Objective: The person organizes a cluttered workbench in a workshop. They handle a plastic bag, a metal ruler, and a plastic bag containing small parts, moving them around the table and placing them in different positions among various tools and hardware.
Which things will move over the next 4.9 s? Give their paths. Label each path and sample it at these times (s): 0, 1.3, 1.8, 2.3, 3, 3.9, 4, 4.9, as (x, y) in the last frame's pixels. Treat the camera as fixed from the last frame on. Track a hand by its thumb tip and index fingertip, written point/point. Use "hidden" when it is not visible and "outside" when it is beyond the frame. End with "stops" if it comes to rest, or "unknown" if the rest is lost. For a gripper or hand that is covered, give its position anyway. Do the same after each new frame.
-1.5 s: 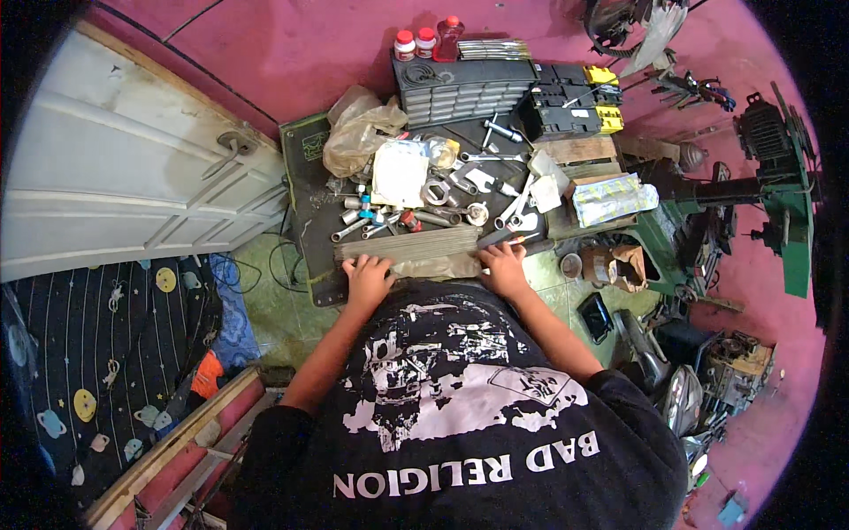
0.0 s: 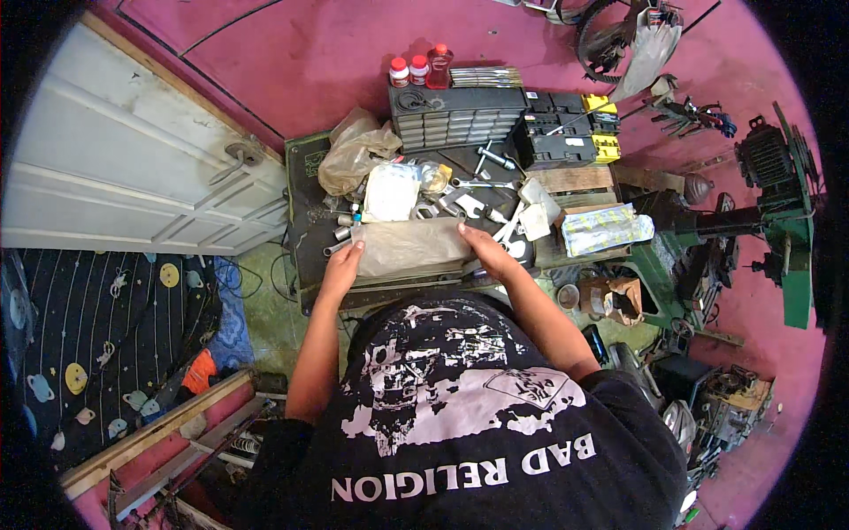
long translucent plastic bag: (411, 246) (399, 213) stops
left hand: (361, 242)/(366, 244) (376, 269)/(375, 262) (375, 273)/(374, 263) (374, 263)/(373, 263) (387, 269)/(383, 262) stops
right hand: (458, 230)/(450, 229) (433, 265)/(434, 261) (432, 265)/(433, 260) (430, 260)/(432, 256) stops

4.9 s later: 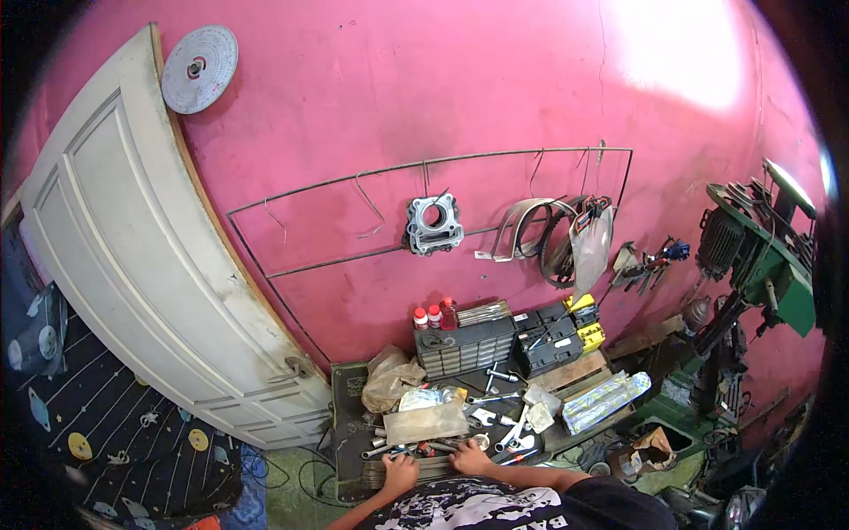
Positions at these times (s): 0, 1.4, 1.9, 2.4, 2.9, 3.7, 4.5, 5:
small bunch of thin metal rods: hidden hidden hidden hidden hidden (371, 443) (339, 468) (343, 459)
left hand: (416, 469)/(414, 469) (415, 460)/(414, 460) (414, 463)/(414, 463) (416, 463)/(415, 463) (419, 464)/(418, 463) (377, 455)/(373, 452) (351, 473)/(349, 469) (349, 469)/(346, 467)
right hand: (456, 463)/(457, 458) (457, 455)/(455, 449) (457, 456)/(459, 452) (458, 456)/(460, 452) (459, 455)/(458, 451) (375, 439)/(372, 436) (340, 468)/(337, 462) (348, 472)/(342, 455)

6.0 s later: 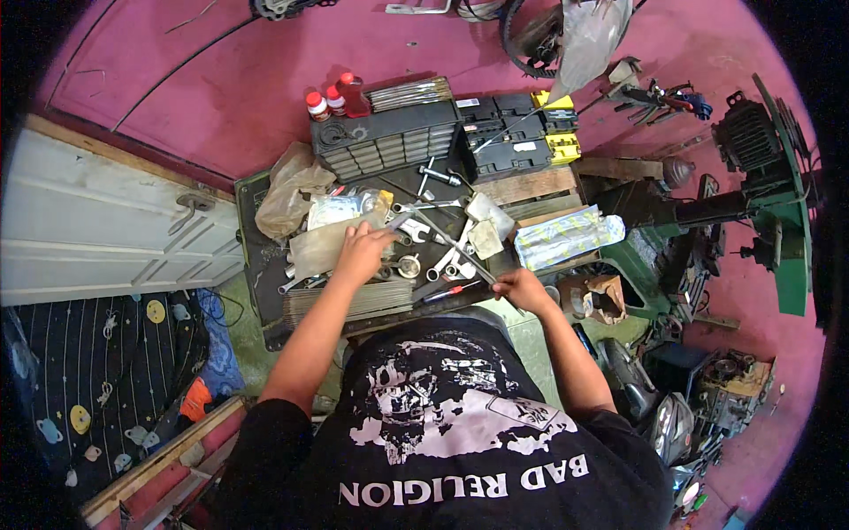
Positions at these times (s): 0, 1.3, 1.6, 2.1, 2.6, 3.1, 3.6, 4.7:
long translucent plastic bag: (326, 246) (313, 257) (319, 264) (325, 247) (333, 264) (357, 291) (361, 298) (347, 286)
small bunch of thin metal rods: (454, 246) (422, 285) (420, 283) (425, 271) (413, 284) (419, 286) (424, 281) (411, 280)
left hand: (381, 248)/(394, 237) (351, 260)/(361, 252) (368, 272)/(377, 266) (355, 276)/(366, 268) (351, 268)/(360, 264) (360, 280)/(359, 263) (363, 288)/(364, 275) (343, 283)/(346, 274)
right hand: (494, 288)/(497, 292) (465, 306)/(463, 311) (460, 301)/(459, 305) (480, 289)/(480, 297) (462, 301)/(465, 308) (451, 296)/(464, 292) (467, 283)/(471, 278) (465, 282)/(471, 280)

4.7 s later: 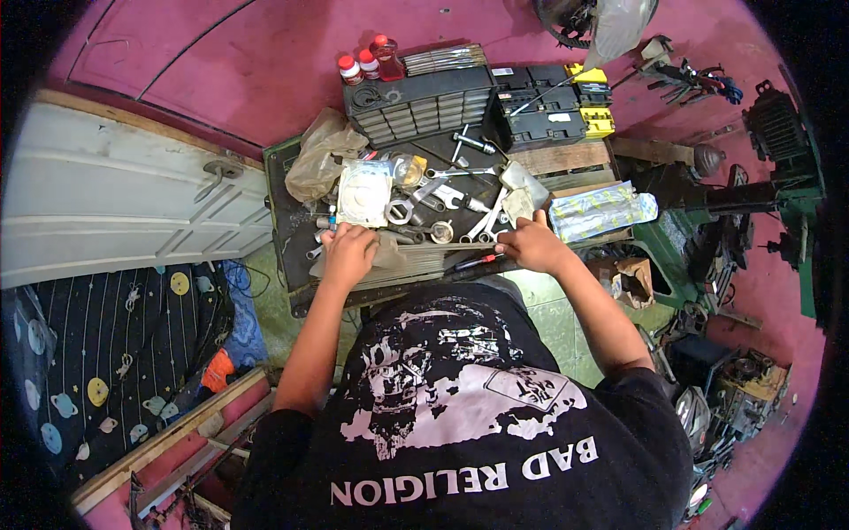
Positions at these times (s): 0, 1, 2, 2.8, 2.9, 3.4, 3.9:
long translucent plastic bag: (378, 252) (386, 232) (397, 246) (403, 258) (403, 258) (397, 254) (393, 251)
left hand: (374, 247)/(377, 239) (426, 267)/(438, 258) (333, 240)/(343, 238) (352, 284)/(346, 275) (350, 285)/(345, 277) (333, 274)/(331, 271) (336, 267)/(332, 261)
right hand: (499, 250)/(505, 249) (451, 255)/(463, 262) (458, 255)/(464, 250) (457, 249)/(461, 244) (457, 250)/(460, 244) (459, 242)/(456, 235) (454, 241)/(451, 231)

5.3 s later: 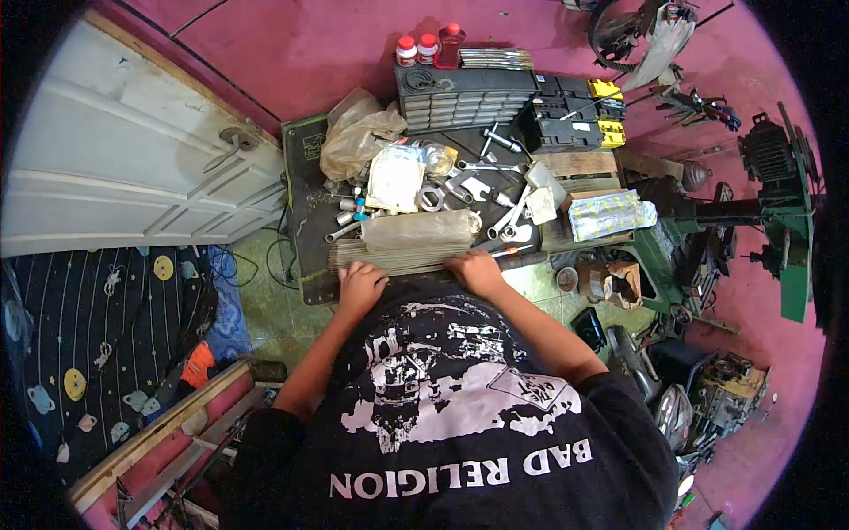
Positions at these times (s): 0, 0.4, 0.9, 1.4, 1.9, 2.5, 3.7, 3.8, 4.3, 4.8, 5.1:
small bunch of thin metal rods: hidden hidden hidden hidden hidden hidden (390, 257) (377, 260) (309, 258) (292, 263) (292, 266)
left hand: (387, 280)/(385, 276) (400, 272)/(397, 272) (401, 266)/(398, 265) (401, 270)/(398, 269) (403, 266)/(402, 261) (404, 264)/(402, 262) (376, 268)/(377, 261) (364, 266)/(364, 259) (327, 264)/(327, 257) (317, 269)/(318, 258) (317, 269)/(316, 258)
right hand: (455, 271)/(452, 267) (439, 271)/(442, 268) (433, 266)/(430, 258) (440, 267)/(445, 263) (436, 258)/(435, 251) (434, 262)/(438, 257) (427, 259)/(416, 251) (398, 266)/(384, 255) (305, 263)/(302, 259) (288, 267)/(284, 258) (290, 274)/(282, 266)

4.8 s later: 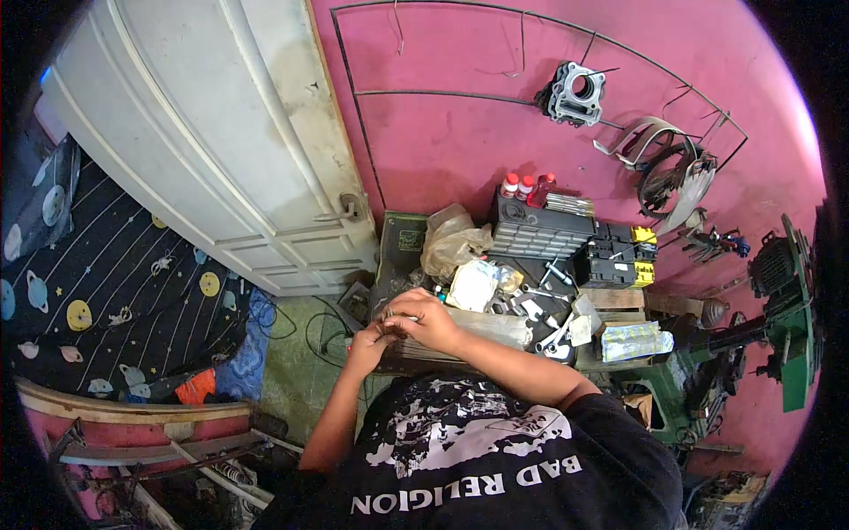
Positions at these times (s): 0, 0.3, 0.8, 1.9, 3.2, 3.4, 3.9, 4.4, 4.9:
small bunch of thin metal rods: (382, 325) (378, 328) (375, 327) (472, 335) (558, 349) (534, 342) (519, 339) (520, 349) (525, 350)
left hand: (394, 339)/(396, 331) (391, 340)/(392, 331) (387, 336)/(387, 330) (457, 314)/(463, 320) (524, 339)/(533, 340) (529, 341)/(536, 341) (518, 349)/(522, 351) (456, 363)/(457, 364) (416, 347)/(410, 328)
right hand: (390, 323)/(388, 315) (386, 330)/(381, 322) (379, 331)/(377, 322) (521, 370)/(515, 374) (598, 354)/(596, 353) (564, 345)/(562, 343) (527, 344)/(524, 343) (534, 350)/(531, 349) (533, 359)/(537, 347)

